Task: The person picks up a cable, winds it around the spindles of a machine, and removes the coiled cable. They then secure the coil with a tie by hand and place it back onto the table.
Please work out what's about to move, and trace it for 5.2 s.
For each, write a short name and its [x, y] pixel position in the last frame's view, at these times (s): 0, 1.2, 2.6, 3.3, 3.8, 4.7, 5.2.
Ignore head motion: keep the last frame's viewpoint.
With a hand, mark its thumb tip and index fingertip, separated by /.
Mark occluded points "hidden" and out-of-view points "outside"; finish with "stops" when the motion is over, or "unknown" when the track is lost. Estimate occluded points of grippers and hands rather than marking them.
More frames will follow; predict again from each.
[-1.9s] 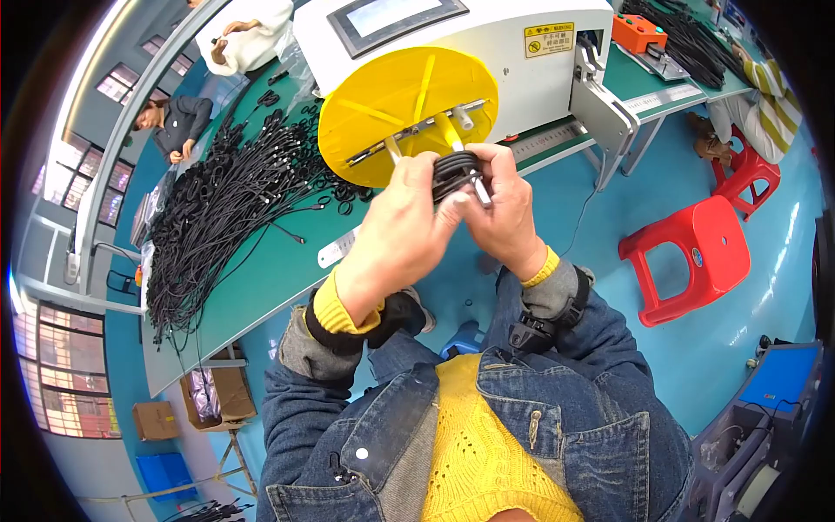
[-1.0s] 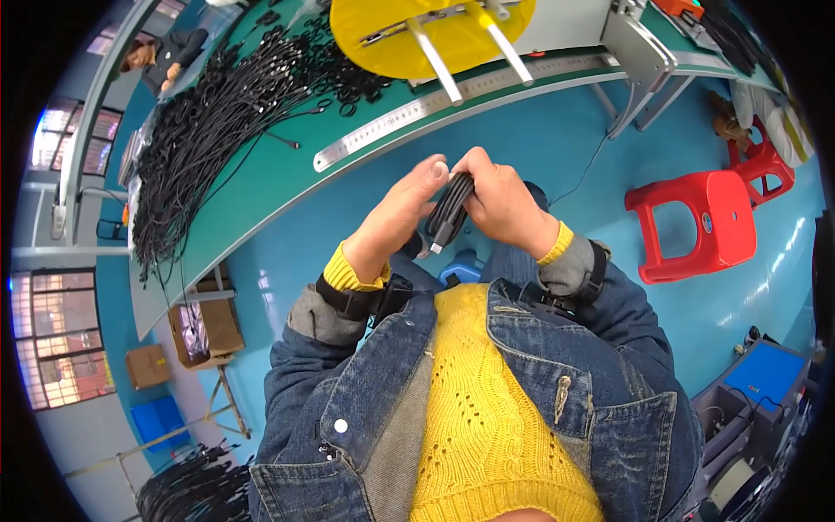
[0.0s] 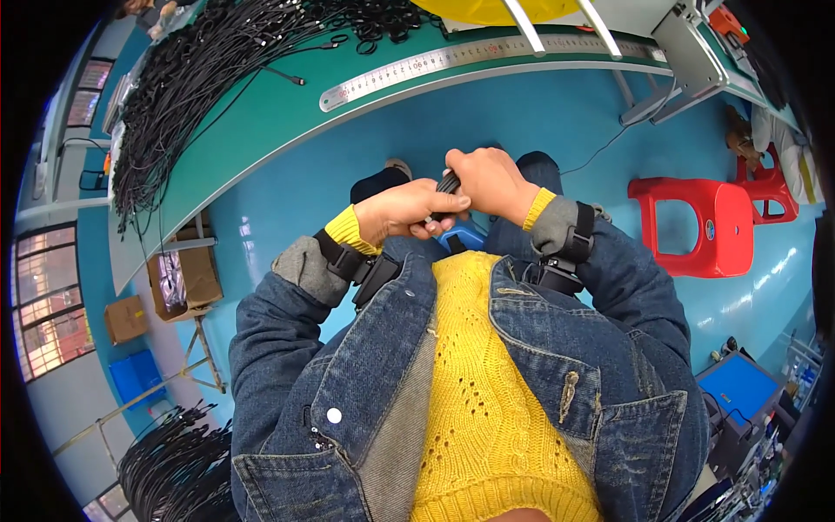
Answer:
black cable: [446, 193] [367, 179] [431, 186] [437, 185] [438, 165] [426, 191] [143, 93]
black elastic tie: hidden hidden [433, 149] [443, 171] [444, 160] hidden hidden
left hand: [470, 194]/[460, 220] [393, 195]/[395, 193] [446, 215]/[448, 215] [445, 201]/[465, 196] [427, 178]/[435, 172] [445, 198]/[433, 187] [150, 97]/[158, 87]
right hand: [453, 186]/[454, 179] [382, 168]/[374, 161] [456, 175]/[440, 157] [452, 172]/[447, 162] [464, 159]/[463, 151] [402, 176]/[425, 166] [446, 202]/[458, 206]

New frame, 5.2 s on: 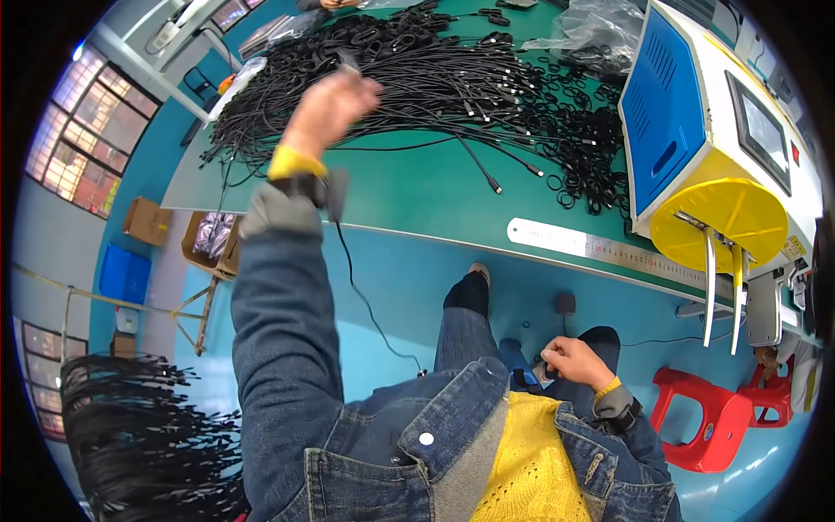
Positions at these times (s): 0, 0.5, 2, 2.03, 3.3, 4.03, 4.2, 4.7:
black cable: [347, 65] [405, 118] [440, 335] [458, 345] [683, 220] [694, 245] [709, 269] [715, 294]
left hand: [351, 77]/[365, 74] [409, 117]/[408, 115] [432, 321]/[435, 310] [455, 325]/[461, 313] [665, 235]/[670, 224] [673, 259]/[683, 243] [679, 276]/[691, 257] [682, 300]/[700, 276]
right hand: [544, 353]/[548, 357] [551, 353]/[554, 355] [641, 342]/[614, 322] [637, 346]/[611, 328] [715, 249]/[719, 257] [632, 363]/[630, 366] [629, 364]/[627, 366] [624, 366]/[623, 367]

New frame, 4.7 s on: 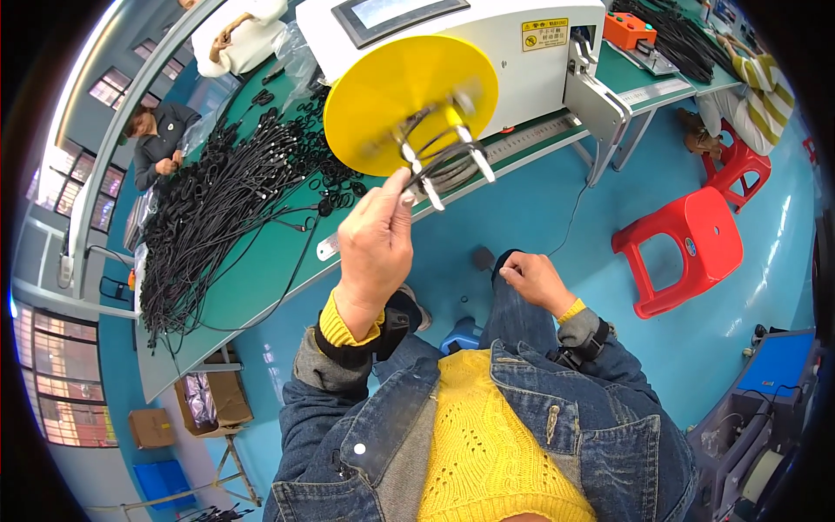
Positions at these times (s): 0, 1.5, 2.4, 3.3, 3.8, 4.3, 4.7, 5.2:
black cable: [441, 159] [462, 154] [442, 311] [445, 313] [441, 320] [430, 336] [371, 308] [320, 285]
left hand: [409, 197]/[403, 166] [454, 172]/[439, 169] [459, 302]/[459, 317] [462, 318]/[456, 334] [454, 331]/[454, 342] [440, 355]/[442, 360] [394, 326]/[399, 323] [338, 289]/[342, 279]
right hand: [505, 272]/[510, 273] [457, 162]/[474, 140] [446, 298]/[451, 283] [437, 312]/[440, 300] [439, 318]/[440, 315] [435, 322]/[433, 319] [377, 302]/[369, 295] [314, 214]/[321, 206]

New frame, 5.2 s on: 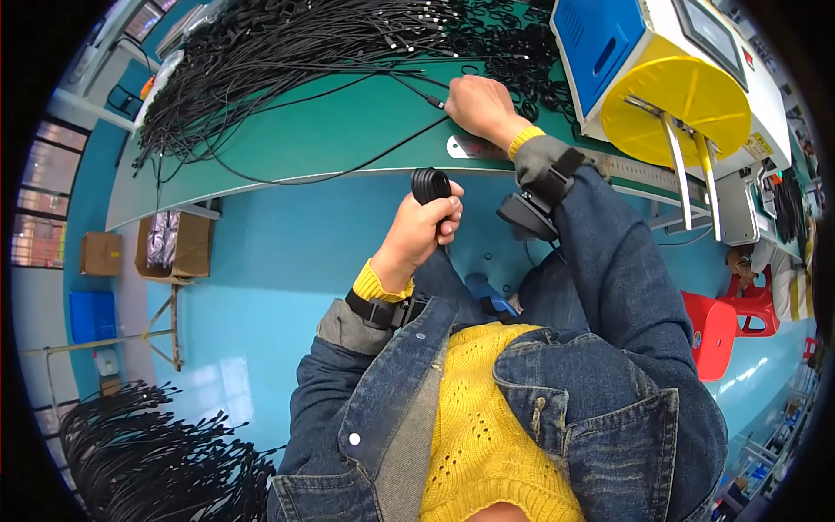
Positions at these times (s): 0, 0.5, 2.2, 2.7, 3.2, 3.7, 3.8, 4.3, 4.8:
black cable: [431, 187] [486, 199] [523, 248] [518, 273] [529, 269] [439, 189] [324, 35] hidden hidden
black cable: [333, 176] [333, 176] [333, 176] [333, 176] [333, 176] [333, 176] [333, 176] [389, 147] [462, 170]
black elastic tie: hidden [513, 207] [528, 249] hidden hidden hidden hidden hidden hidden
clump of black elastic ties: [479, 107] [479, 107] [479, 107] [479, 107] [479, 107] [479, 107] [479, 107] [479, 107] [601, 166]
left hand: [454, 204]/[459, 194] [506, 213]/[510, 217] [522, 263]/[521, 254] [531, 273]/[535, 276] [533, 290]/[529, 271] [444, 199]/[430, 213] [331, 48]/[341, 60] [412, 137]/[403, 130] [457, 169]/[467, 157]
right hand: [449, 104]/[459, 100] [519, 215]/[512, 226] [538, 247]/[540, 235] [528, 260]/[529, 246] [522, 265]/[526, 257] [510, 268]/[515, 283] [509, 278]/[515, 293] [523, 280]/[528, 284] [588, 207]/[627, 171]

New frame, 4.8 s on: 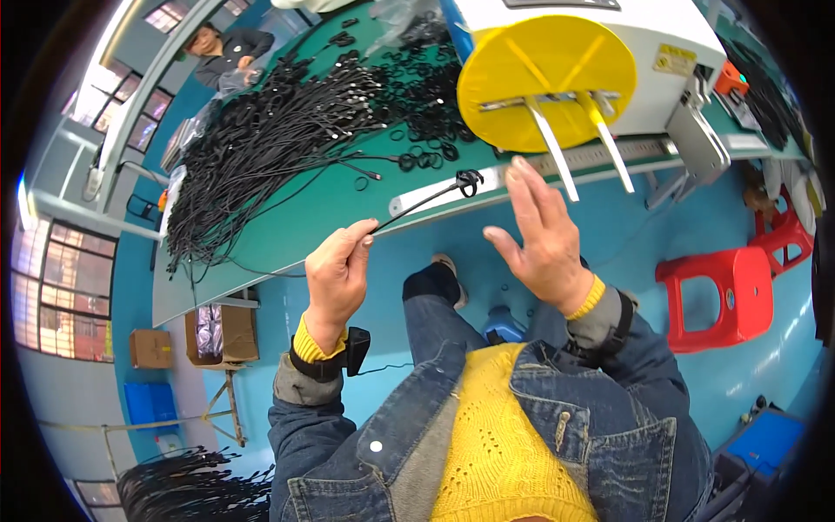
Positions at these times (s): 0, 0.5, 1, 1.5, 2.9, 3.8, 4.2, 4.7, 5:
black cable: [373, 231] [359, 212] [294, 189] [351, 223] [553, 122] [604, 151] [648, 153] [636, 149] [633, 148]
clump of black elastic ties: [467, 183] [431, 176] [417, 121] hidden hidden hidden hidden hidden hidden
left hand: [368, 232]/[372, 220] [350, 215]/[351, 211] [284, 198]/[295, 196] [341, 225]/[348, 222] [514, 135]/[515, 123] [543, 176]/[543, 141] [585, 169]/[593, 125] [579, 158]/[549, 99] [586, 163]/[555, 119]
right hand: [498, 218]/[505, 172] [435, 180]/[425, 174] [424, 118]/[415, 110] [456, 198]/[450, 170] [589, 221]/[589, 219] [585, 230]/[586, 228] [596, 169]/[602, 167] [580, 169]/[608, 100] [573, 169]/[601, 117]

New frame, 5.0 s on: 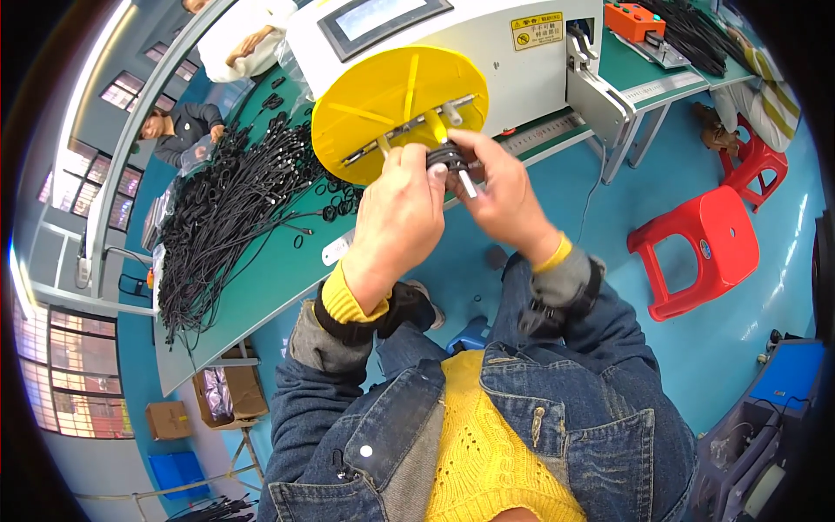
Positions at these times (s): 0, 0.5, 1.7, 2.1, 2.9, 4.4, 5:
black cable: [446, 158] [439, 167] [435, 287] [421, 326] [357, 315] [395, 313] [387, 317]
black elastic tie: hidden hidden hidden hidden hidden [410, 292] [393, 310]
left hand: [445, 179]/[413, 146] [441, 184]/[406, 161] [433, 280]/[433, 280] [438, 325]/[439, 331] [379, 321]/[383, 319] [414, 319]/[415, 317] [367, 302]/[402, 294]
right hand: [444, 186]/[460, 125] [448, 180]/[459, 148] [444, 267]/[443, 255] [428, 306]/[424, 294] [361, 307]/[357, 300] [415, 302]/[405, 292] [400, 309]/[400, 297]

